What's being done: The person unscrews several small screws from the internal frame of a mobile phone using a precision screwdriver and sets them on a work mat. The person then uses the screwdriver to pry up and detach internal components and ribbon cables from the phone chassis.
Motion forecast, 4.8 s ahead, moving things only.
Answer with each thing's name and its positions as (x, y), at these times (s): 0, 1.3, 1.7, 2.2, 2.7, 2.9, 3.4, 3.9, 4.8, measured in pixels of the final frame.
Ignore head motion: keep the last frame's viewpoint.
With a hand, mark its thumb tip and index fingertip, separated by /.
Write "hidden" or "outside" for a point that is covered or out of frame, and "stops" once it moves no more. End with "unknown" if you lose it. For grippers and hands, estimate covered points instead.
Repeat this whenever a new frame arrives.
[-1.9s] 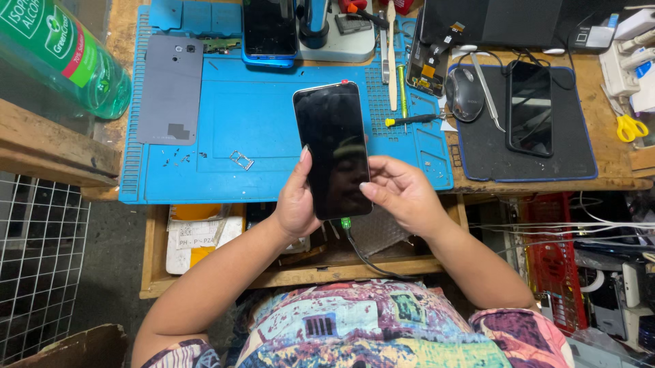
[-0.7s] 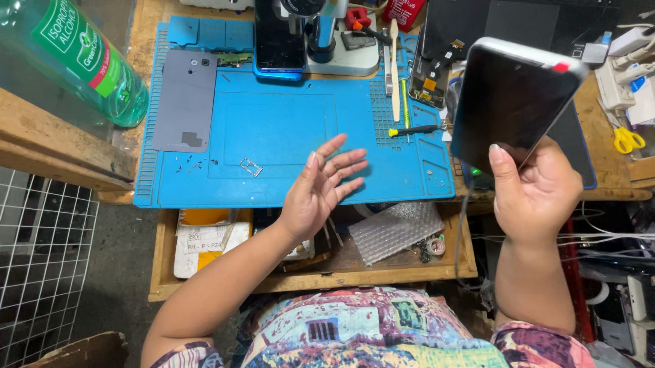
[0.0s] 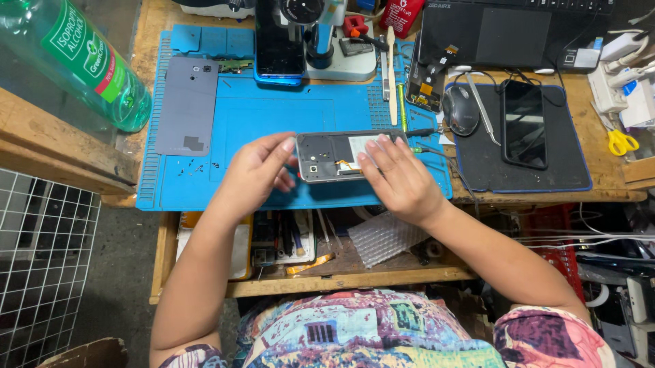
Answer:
smartphone with open back: (351, 156) (335, 163) stops
charging cable with green-lit plug: (418, 149) (399, 161) (399, 161) (399, 161) (399, 161) (397, 160) (392, 159) hidden hidden
left hand: (290, 143)/(300, 136) (289, 181)/(284, 140) (291, 187)/(282, 140) (289, 190)/(281, 134) (291, 192)/(284, 135) (291, 193)/(284, 135) (291, 198)/(291, 138) (305, 200)/(308, 171) (289, 200)/(283, 133)
right hand: (373, 171)/(364, 152) (358, 184)/(343, 160) (361, 189)/(343, 162) (359, 191)/(339, 164) (362, 193)/(339, 167) (367, 183)/(357, 162) (395, 168)/(392, 160) (363, 200)/(360, 177) (376, 183)/(378, 156)

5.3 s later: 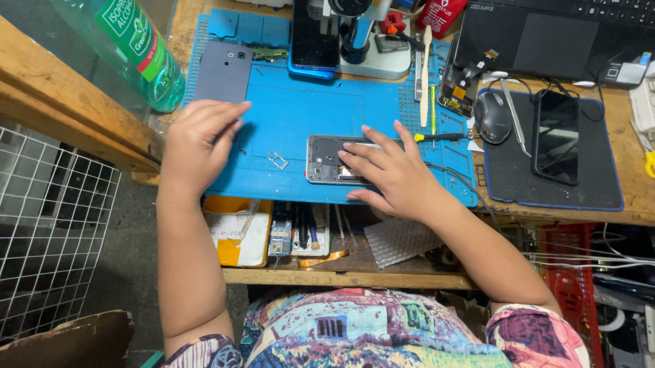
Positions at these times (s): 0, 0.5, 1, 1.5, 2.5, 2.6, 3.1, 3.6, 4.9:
grey phone back cover: (220, 87) (220, 87) (225, 88) (231, 66) (251, 73) stops
black screwdriver with yellow cap: (441, 137) (441, 137) (441, 137) (441, 137) (441, 137) (441, 137) (436, 136) (456, 121) (430, 119)
left hand: (238, 123)/(245, 105) (238, 113)/(212, 83) (252, 104)/(192, 50) (236, 54)/(219, 35) (277, 87)/(219, 24) (278, 84)/(215, 24) (197, 126)/(184, 89) (174, 143)/(180, 99) (289, 164)/(252, 136)
right hand: (350, 197)/(342, 156) (463, 127)/(466, 113) (490, 142)/(495, 133) (495, 146)/(499, 137) (491, 145)/(493, 140) (491, 143)/(493, 139) (439, 147)/(424, 127) (452, 118)/(459, 112) (423, 118)/(438, 103)

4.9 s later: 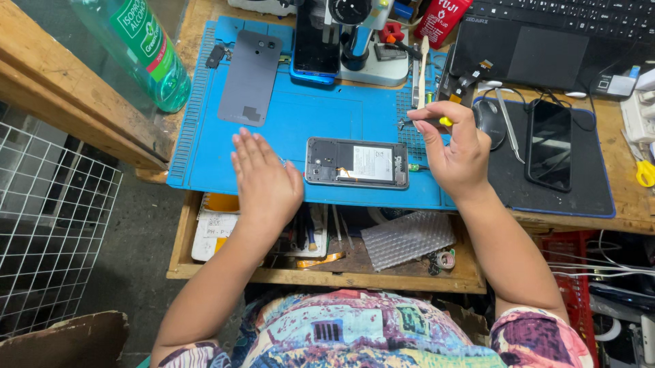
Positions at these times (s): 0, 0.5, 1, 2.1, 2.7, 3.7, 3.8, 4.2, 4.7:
black screwdriver with yellow cap: (426, 121) (452, 124) (451, 129) (469, 136) (476, 137) (475, 139) stops
bunch of tiny black screws: (224, 150) (224, 150) (257, 142) (257, 145) (356, 115) stops
left hand: (289, 165)/(253, 137) (242, 133)/(240, 121) (273, 145)/(261, 129) (242, 152)/(246, 150) (351, 118)/(358, 116) (357, 114)/(354, 111) (357, 113)/(355, 110) (342, 106)/(352, 106) (241, 154)/(251, 129)
right hand: (419, 120)/(434, 106) (440, 122)/(456, 109) (441, 127)/(457, 115) (463, 132)/(484, 121) (468, 135)/(493, 124) (470, 137)/(492, 125) (468, 137)/(490, 125) (468, 138)/(492, 127) (472, 140)/(494, 133)

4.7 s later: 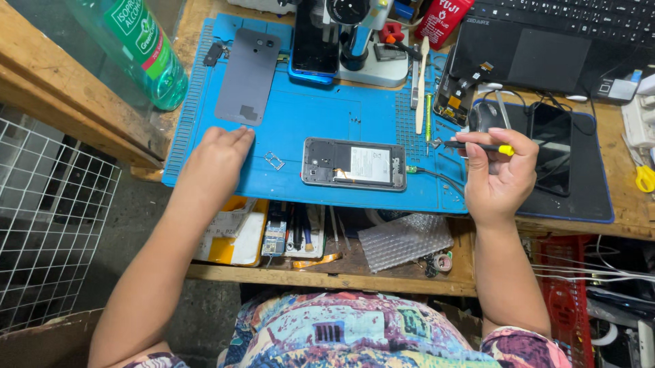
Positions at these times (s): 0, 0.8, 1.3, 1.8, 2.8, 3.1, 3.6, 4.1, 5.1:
black screwdriver with yellow cap: (475, 146) (479, 148) (472, 151) (469, 154) (466, 155) (468, 156) (465, 159) (464, 159) (460, 157)
left hand: (238, 153)/(249, 129) (239, 164)/(242, 158) (322, 115)/(331, 109) (340, 103)/(356, 99) (250, 146)/(243, 138) (254, 138)/(243, 136) (348, 114)/(356, 116) (278, 118)/(271, 113) (350, 117)/(349, 115)
right hand: (470, 143)/(493, 137) (473, 146)/(496, 140) (466, 149)/(488, 143) (465, 151)/(487, 142) (462, 154)/(484, 146) (464, 154)/(486, 145) (460, 158)/(483, 149) stops

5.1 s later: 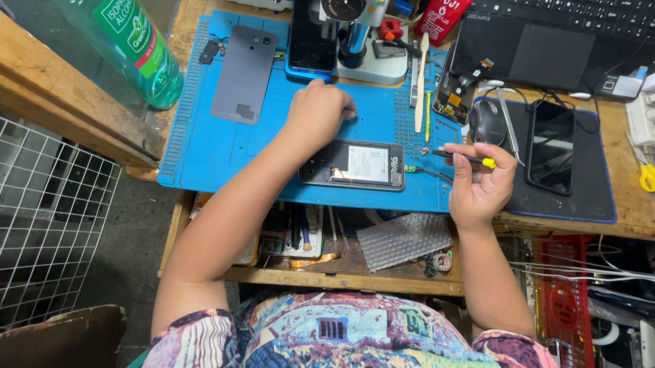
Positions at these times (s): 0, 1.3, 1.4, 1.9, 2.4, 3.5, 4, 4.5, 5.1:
black screwdriver with yellow cap: (461, 156) (459, 160) (458, 161) (458, 160) (461, 160) (460, 159) (430, 116) (400, 108) (392, 104)
left hand: (350, 115)/(349, 112) (251, 144)/(247, 138) (251, 145)/(246, 140) (284, 110)/(280, 109) (337, 109)/(338, 99) (247, 130)/(239, 125) (331, 113)/(326, 111) (345, 117)/(341, 109) (322, 138)/(320, 120)
right hand: (457, 157)/(479, 147) (455, 159)/(477, 151) (455, 160)/(478, 151) (455, 159)/(477, 151) (457, 159)/(479, 151) (455, 158)/(477, 150) (422, 115)/(432, 96) (389, 116)/(402, 79) (381, 110)/(397, 75)

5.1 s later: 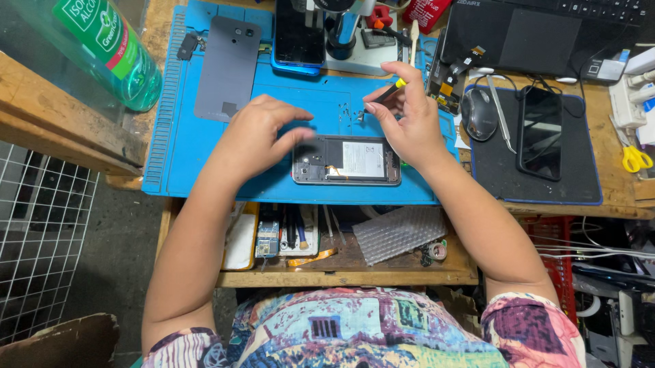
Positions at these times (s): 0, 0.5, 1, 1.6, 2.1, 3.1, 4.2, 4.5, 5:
black screwdriver with yellow cap: (382, 98) (369, 98) (390, 93) (444, 125) (442, 126) (410, 119) stops
left hand: (312, 137)/(308, 118) (302, 193)/(305, 121) (305, 196)/(309, 121) stops
right hand: (371, 104)/(386, 68) (359, 105)/(371, 71) (376, 100)/(399, 71) (432, 126)/(462, 109) (430, 128)/(458, 109) (395, 129)/(409, 101) (395, 127)/(411, 99) (392, 126)/(405, 95) (402, 124)/(405, 92)

